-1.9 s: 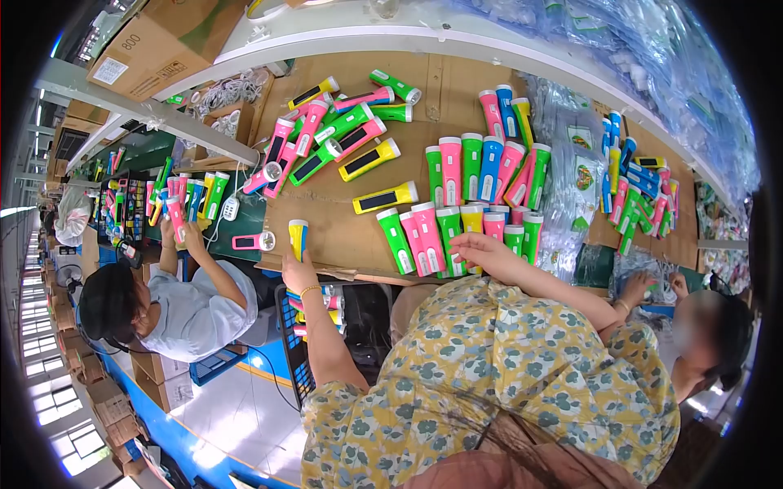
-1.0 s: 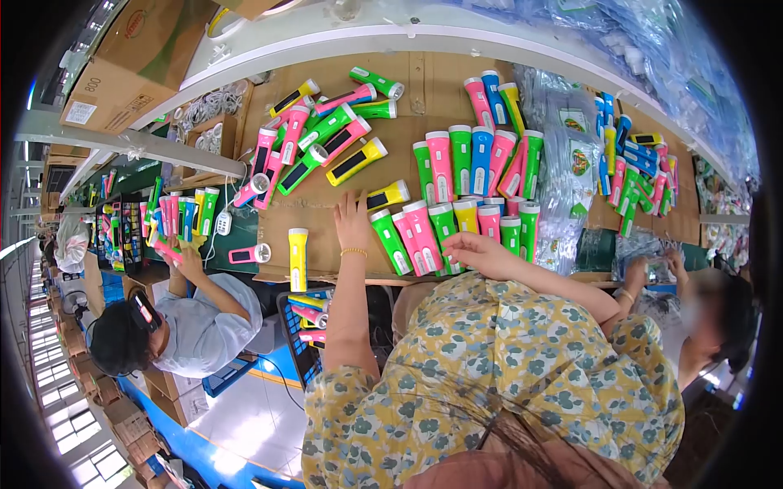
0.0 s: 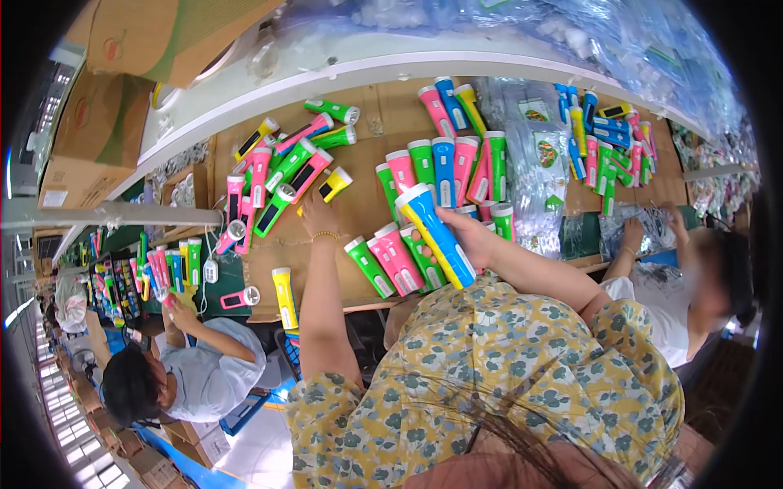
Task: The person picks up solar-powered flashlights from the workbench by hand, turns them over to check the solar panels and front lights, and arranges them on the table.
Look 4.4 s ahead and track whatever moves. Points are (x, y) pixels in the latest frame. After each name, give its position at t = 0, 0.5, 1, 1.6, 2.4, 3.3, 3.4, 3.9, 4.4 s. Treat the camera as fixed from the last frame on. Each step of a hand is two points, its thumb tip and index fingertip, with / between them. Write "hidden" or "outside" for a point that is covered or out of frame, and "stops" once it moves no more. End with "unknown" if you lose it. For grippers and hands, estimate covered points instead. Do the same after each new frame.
blue flashlight with yellow back: (437, 236) (442, 228) (434, 252) (433, 263) (423, 264) (400, 281) (400, 282) (400, 285) (387, 291)
green flashlight with yellow back: (328, 189) (336, 206) (365, 257) (375, 266) (374, 271) (378, 280) (374, 282) (365, 282) (367, 287)
left hand: (332, 199)/(315, 188) (339, 211)/(333, 203) (342, 244)/(371, 237) (353, 255)/(379, 241) (348, 259)/(382, 239) (353, 269)/(384, 250) (351, 272)/(380, 254) (340, 273)/(372, 258) (342, 278)/(377, 268)
right hand: (437, 208)/(412, 218) (440, 209)/(423, 205) (427, 228)/(413, 230) (418, 232)/(407, 244) (412, 258)/(402, 235) (410, 260)/(402, 249) (409, 258)/(402, 249) (413, 261)/(399, 251) (397, 261)/(382, 261)

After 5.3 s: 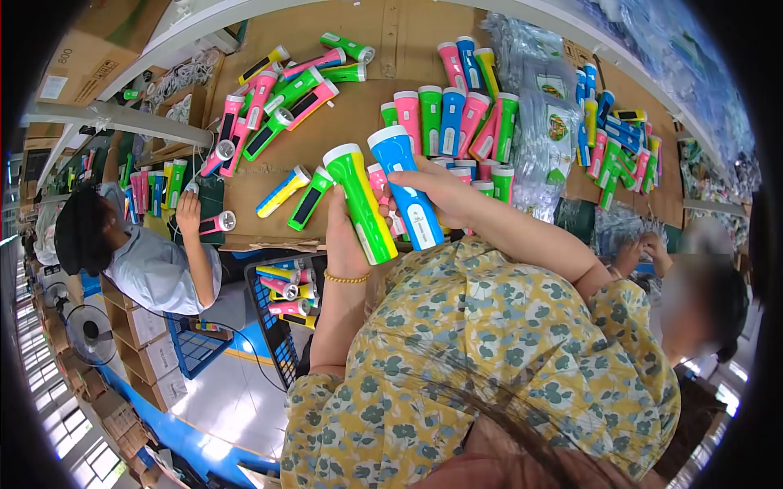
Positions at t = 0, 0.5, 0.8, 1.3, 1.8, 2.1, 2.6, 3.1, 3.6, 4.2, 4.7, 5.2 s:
blue flashlight with yellow back: (406, 187) (412, 191) (412, 194) (409, 195) (421, 194) (423, 193) (433, 181) (426, 177) (425, 180) (438, 185) (516, 194) (519, 135)
green flashlight with yellow back: (361, 204) (367, 206) (368, 206) (370, 208) (383, 200) (373, 201) (392, 195) (384, 190) (382, 192) (377, 203) (374, 218) (331, 200)
left hand: (340, 186)/(372, 177) (339, 190)/(375, 176) (339, 189)/(377, 176) (342, 189)/(380, 176) (363, 193)/(390, 178) (346, 195)/(379, 174) (380, 210)/(393, 169) (385, 209)/(372, 171) (378, 204)/(371, 172) (391, 214)/(367, 176) (398, 223)/(376, 192) (310, 177)/(321, 169)
right hand: (392, 167)/(388, 175) (398, 174)/(390, 172) (408, 197)/(396, 164) (400, 205)/(400, 167) (419, 172)/(401, 182) (427, 172)/(408, 179) (441, 156)/(413, 172) (448, 155)/(413, 160) (444, 157)/(408, 167) (430, 184)/(430, 157) (532, 199)/(511, 151) (524, 111)/(530, 100)

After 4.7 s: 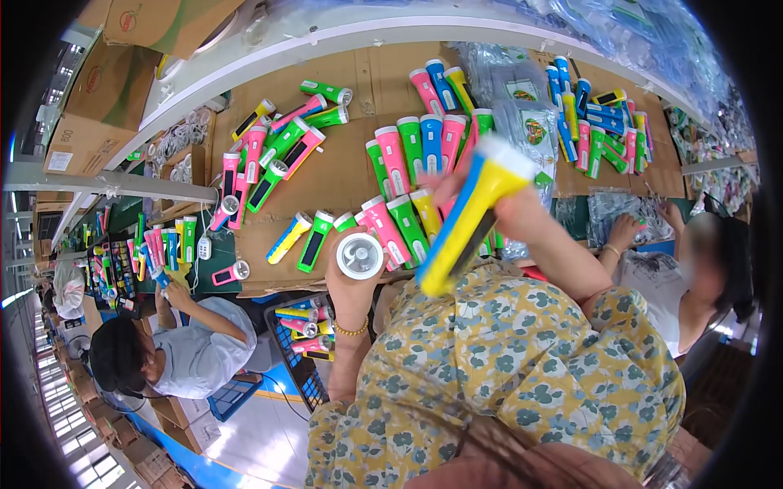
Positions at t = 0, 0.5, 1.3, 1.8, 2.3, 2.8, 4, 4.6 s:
yellow flashlight with blue back: (289, 238) (289, 238) (289, 238) (289, 238) (289, 238) (285, 240) (362, 233) (387, 257)
blue flashlight with yellow back: (472, 216) (489, 151) (453, 151) (445, 158) stops
green flashlight with yellow back: (360, 257) (323, 246) (393, 213) (459, 163) (465, 156) stops
pink flashlight with green back: (314, 242) (314, 242) (314, 242) (314, 242) (314, 242) (314, 242) (432, 218) (448, 227)
left hand: (385, 257)/(360, 233) (302, 227)/(312, 218) (395, 202)/(383, 188) (412, 201)/(398, 179) (323, 236)/(313, 226) (306, 251)/(291, 238) (363, 244)/(362, 225) (365, 256)/(372, 236)
right hand: (483, 219)/(458, 179) (486, 129)/(492, 115) (445, 160)/(460, 131) (460, 179)/(458, 170) (465, 174)/(479, 149) (458, 189)/(458, 166) (441, 198)/(407, 194) (457, 189)/(411, 202)

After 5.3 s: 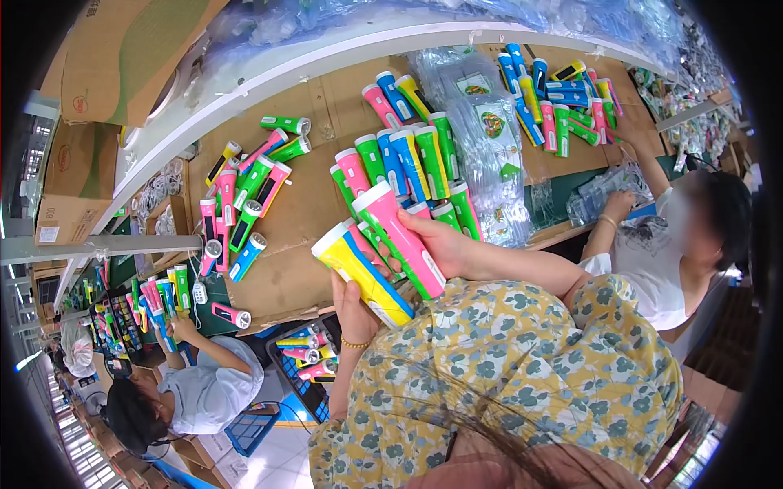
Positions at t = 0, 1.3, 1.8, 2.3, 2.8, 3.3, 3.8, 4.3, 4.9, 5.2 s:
yellow flashlight with blue back: (363, 275) (349, 272) (348, 273) (348, 274) (341, 279) (344, 279) (347, 273) (345, 270) (351, 266) (354, 268)
pink flashlight with green back: (400, 241) (399, 242) (400, 241) (398, 241) (383, 248) (383, 252) (391, 249) (394, 245) stops
left hand: (347, 280)/(350, 250) (327, 259)/(358, 248) (328, 259)/(354, 245) (325, 260)/(357, 249) (319, 264)/(341, 240) (318, 267)/(347, 238) (330, 270)/(348, 243) (322, 271)/(346, 248) (334, 269)/(357, 251) (350, 270)/(353, 245)
right hand: (404, 203)/(375, 227) (394, 212)/(367, 241) (394, 211)/(369, 235) (389, 217)/(366, 242) (386, 228)/(361, 233) (381, 246)/(367, 237) (386, 230)/(365, 240) (393, 229)/(371, 239) (394, 224)/(376, 244) (397, 218)/(374, 234)

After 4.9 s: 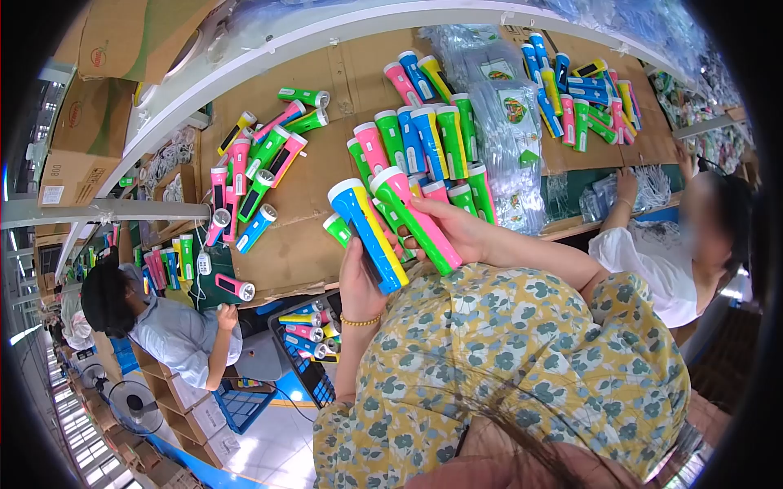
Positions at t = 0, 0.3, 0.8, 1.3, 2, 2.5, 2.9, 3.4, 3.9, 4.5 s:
yellow flashlight with blue back: (368, 236) (373, 237) (367, 232) (367, 233) (363, 237) (357, 255) (344, 262) (245, 266) (319, 238) (380, 108)
pink flashlight with green back: (416, 221) (414, 216) (412, 210) (414, 209) (414, 211) (429, 208) (585, 120) (490, 137) (480, 129) (488, 165)
left hand: (349, 239)/(373, 223) (367, 241)/(371, 216) (372, 236)/(358, 212) (369, 237)/(363, 215) (366, 240)/(359, 221) (386, 250)/(359, 225) (363, 265)/(334, 237) (242, 276)/(228, 253) (320, 227)/(303, 214) (379, 116)/(359, 97)
right hand: (415, 197)/(394, 217) (418, 191)/(394, 205) (422, 184)/(394, 194) (424, 183)/(394, 192) (424, 185)/(395, 196) (414, 233)/(413, 191) (633, 123)/(590, 83) (487, 119)/(487, 103) (468, 120)/(491, 87) (399, 127)/(395, 115)

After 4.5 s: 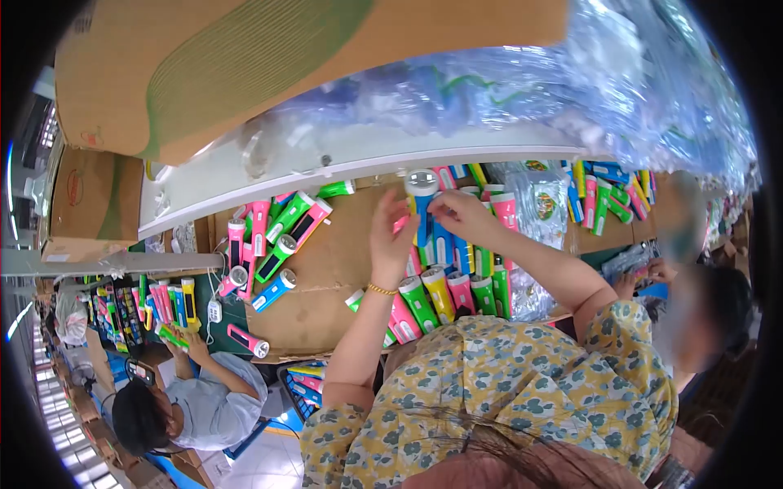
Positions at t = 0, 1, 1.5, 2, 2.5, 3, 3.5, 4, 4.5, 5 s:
yellow flashlight with blue back: (421, 205) hidden hidden (428, 173) stops
blue flashlight with green back: (274, 291) (274, 291) (274, 291) (288, 287) (312, 286) (363, 338) (380, 345) (418, 349) (435, 355) (425, 354)
pink flashlight with green back: (275, 259) (275, 259) (275, 259) (275, 259) (288, 277) (321, 341) (343, 341) (368, 376) stops
left hand: (421, 215)/(399, 190) (406, 232)/(393, 212) (329, 245)/(319, 232) (294, 292)/(282, 278) (315, 298)/(298, 287) (363, 363)/(331, 343) (381, 366)/(366, 344) (368, 398)/(333, 355) (376, 406)/(362, 360) (375, 394)/(366, 365)
right hand: (436, 222)/(432, 208) (414, 184)/(419, 174) (422, 180)/(426, 166) (434, 240)/(428, 227) (422, 280)/(415, 273) (372, 369)/(357, 343) (386, 384)/(379, 349) (421, 342)/(397, 352) (441, 338)/(408, 371) (425, 345)/(401, 360)

